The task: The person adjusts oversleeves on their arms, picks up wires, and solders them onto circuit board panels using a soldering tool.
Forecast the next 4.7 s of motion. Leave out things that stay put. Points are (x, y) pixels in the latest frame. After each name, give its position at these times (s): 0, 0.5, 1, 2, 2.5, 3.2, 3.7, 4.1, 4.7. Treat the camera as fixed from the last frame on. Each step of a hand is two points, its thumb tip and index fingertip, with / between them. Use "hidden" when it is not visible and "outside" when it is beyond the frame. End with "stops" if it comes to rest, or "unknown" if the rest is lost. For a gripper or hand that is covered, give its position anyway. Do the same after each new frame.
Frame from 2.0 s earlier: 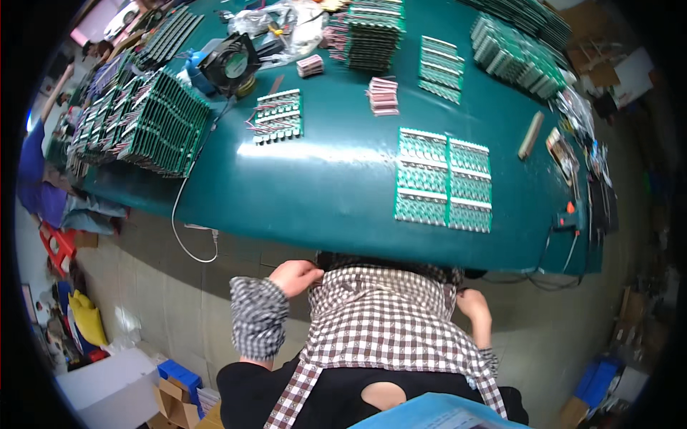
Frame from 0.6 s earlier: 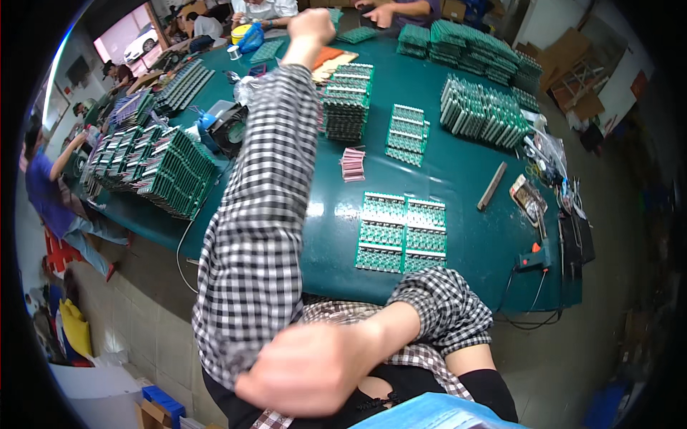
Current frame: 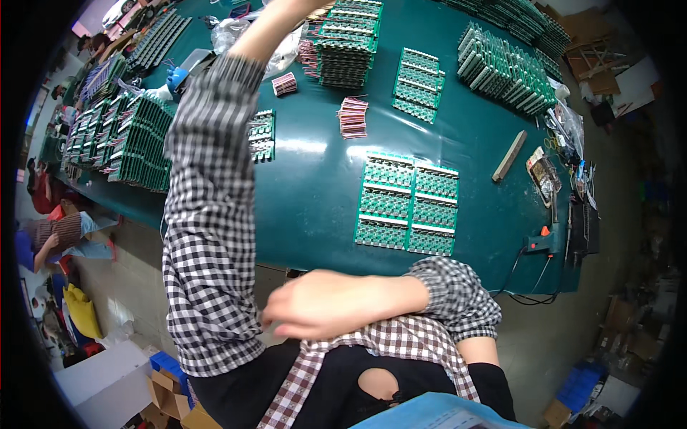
teal soldering gun with orange trigger: (552, 235) (552, 235) (552, 235) (552, 235) (552, 235) (552, 235) (552, 235) (575, 254) (575, 250)
left hand: outside (365, 127)/(359, 95) (370, 115)/(361, 96) (508, 348)/(529, 335) (468, 382)/(477, 383) (408, 256)/(415, 252) (403, 232)/(407, 229) (401, 227)/(406, 222) (401, 223)/(404, 217)
right hand: (285, 333)/(282, 322) (392, 175)/(388, 169) (390, 155)/(389, 148) (515, 65)/(517, 58) (571, 89)/(570, 86) (547, 243)/(544, 250) (537, 237)/(536, 254) (566, 258)/(564, 251) (568, 248)/(563, 246)

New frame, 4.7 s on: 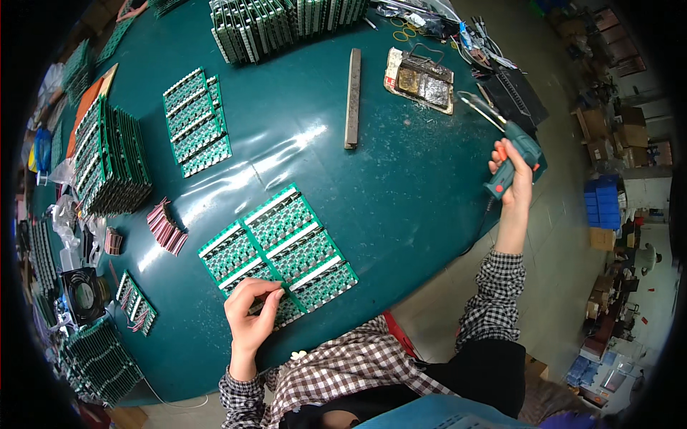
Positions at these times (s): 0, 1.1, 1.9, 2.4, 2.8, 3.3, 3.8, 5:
teal soldering gun with orange trigger: (518, 143) (509, 132) (499, 128) (527, 193) (514, 213) (440, 230) (444, 217) (425, 195)
left hand: (278, 292)/(274, 287) (276, 293)/(271, 289) (275, 292)/(270, 289) (274, 299)/(270, 296) (287, 362)/(286, 358) outside outside (178, 233)/(172, 233)
right hand: (508, 144)/(501, 141) (497, 143)/(494, 136) (486, 141)/(492, 131) (520, 205)/(510, 192) (510, 220)/(498, 203) (454, 225)/(432, 215) (462, 211)/(435, 201) (447, 195)/(422, 188)

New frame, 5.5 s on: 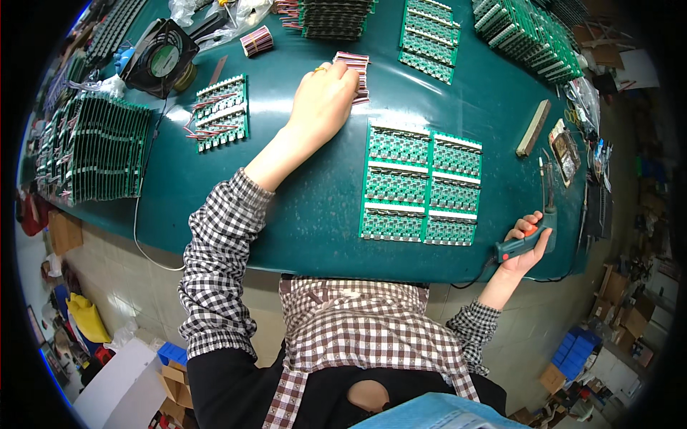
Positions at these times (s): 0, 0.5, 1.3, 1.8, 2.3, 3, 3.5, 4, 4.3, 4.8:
teal soldering gun with orange trigger: (549, 220) (542, 228) (548, 230) (549, 224) (549, 226) (550, 237) (526, 223) (519, 225) (502, 220) (485, 221)
short red, white and black wire: hidden hidden hidden (353, 76) (368, 90) (351, 161) (367, 152) (372, 149) stops
left hand: (350, 91)/(348, 86) (350, 92)/(350, 89) (361, 83)/(361, 80) (350, 75)/(347, 71) (367, 92)/(364, 93) (335, 165)/(344, 159) (345, 165)/(359, 153) (352, 163)/(366, 150) stops
right hand: (549, 231)/(539, 217) (544, 232)/(534, 220) (548, 234)/(540, 220) (549, 231)/(540, 218) (549, 235)/(540, 222) (546, 249)/(533, 227) (520, 241)/(505, 218) (513, 243)/(496, 222) (488, 239)/(480, 218) (472, 240)/(466, 221)

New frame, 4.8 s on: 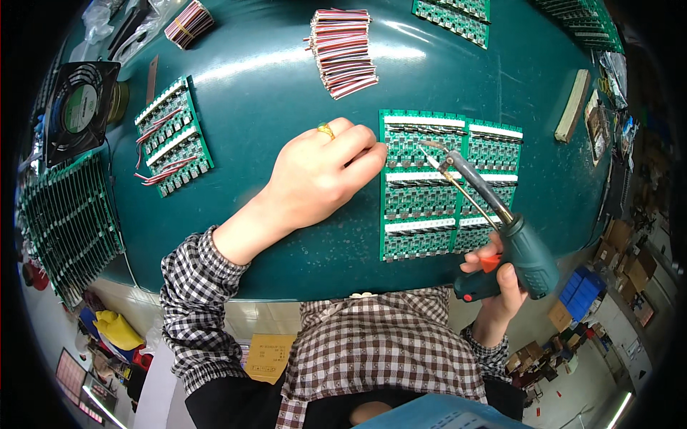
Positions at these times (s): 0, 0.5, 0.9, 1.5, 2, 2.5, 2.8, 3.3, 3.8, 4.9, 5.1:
teal soldering gun with orange trigger: (521, 240) (514, 238) (510, 237) (507, 238) (503, 240) (499, 241) (505, 236) (554, 207) (559, 204) (559, 214) (561, 215)
left hand: (358, 161)/(374, 151) (359, 163)/(377, 152) (358, 161)/(375, 152) (359, 160)/(376, 152) (358, 161)/(376, 151) (356, 164)/(375, 155) (359, 162)/(377, 151) (367, 172)/(374, 163) unknown
right hand: (505, 268)/(497, 230) (498, 265)/(490, 230) (495, 262)/(486, 230) (490, 263)/(482, 231) (482, 266)/(479, 231) (476, 267)/(475, 233) (488, 260)/(482, 228) (555, 217)/(534, 194) (565, 222)/(550, 207) (561, 219)/(548, 203) (564, 216)/(552, 201)

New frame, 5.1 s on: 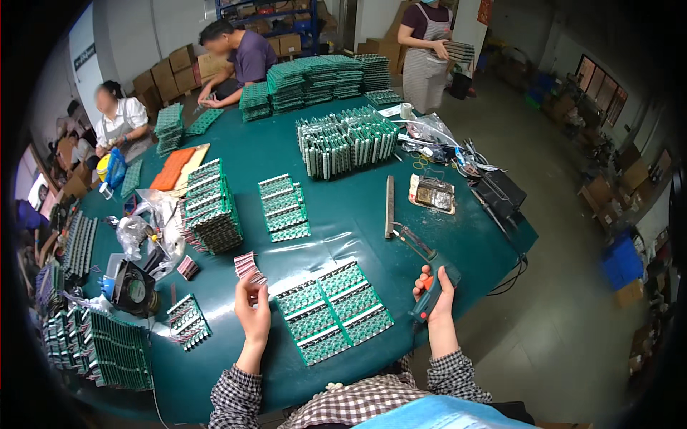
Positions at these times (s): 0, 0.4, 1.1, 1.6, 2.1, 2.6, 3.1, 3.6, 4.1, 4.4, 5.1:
teal soldering gun with orange trigger: (442, 267) (443, 266) (443, 249) (445, 265) (394, 280) (387, 286) (387, 288) (397, 280) (404, 273) (447, 270) (447, 262)
short red, white and black wire: hidden hidden hidden hidden hidden (309, 294) (309, 294) (290, 295) (279, 307) stops
left hand: (261, 288)/(252, 275) (119, 238)/(95, 237) (232, 289)/(219, 278) (250, 303)/(252, 297) (296, 301)/(301, 293) (302, 284)/(313, 280) (303, 283)/(313, 280) (291, 301)/(280, 290) (275, 312)/(275, 307) (262, 319)/(261, 318) (271, 315)/(272, 309)
right hand: (444, 266)/(427, 268) (443, 264)/(427, 268) (450, 256)/(434, 264) (447, 262)/(430, 267) (403, 292)/(381, 293) (395, 298)/(374, 299) (394, 299)/(375, 302) (407, 290)/(384, 292) (412, 282)/(389, 284) (449, 271)/(430, 276) (455, 263)/(435, 265)

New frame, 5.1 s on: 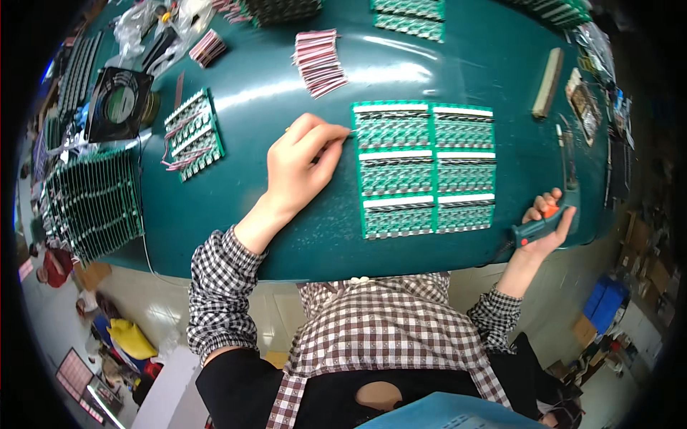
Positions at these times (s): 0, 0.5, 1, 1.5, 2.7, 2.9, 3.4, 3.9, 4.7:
teal soldering gun with orange trigger: (569, 201) (567, 203) (541, 195) (518, 203) (505, 205) (503, 205) (493, 205) (484, 203) (481, 204)
short red, white and black wire: (351, 134) (365, 132) (365, 136) stops
left hand: (336, 142)/(343, 134) (348, 146)/(359, 136) (345, 152)/(358, 142) (346, 154)/(360, 142) (346, 152)/(359, 142) (346, 152)/(359, 142) (347, 156)/(360, 143) (349, 158)/(361, 144) (352, 159)/(363, 145)
right hand: (573, 210)/(557, 192) (571, 222)/(546, 197) (543, 220)/(514, 196) (509, 230)/(492, 205) (490, 231)/(483, 203) (488, 231)/(481, 204) (477, 229)/(471, 206) (467, 232)/(462, 211) (460, 235)/(463, 205)

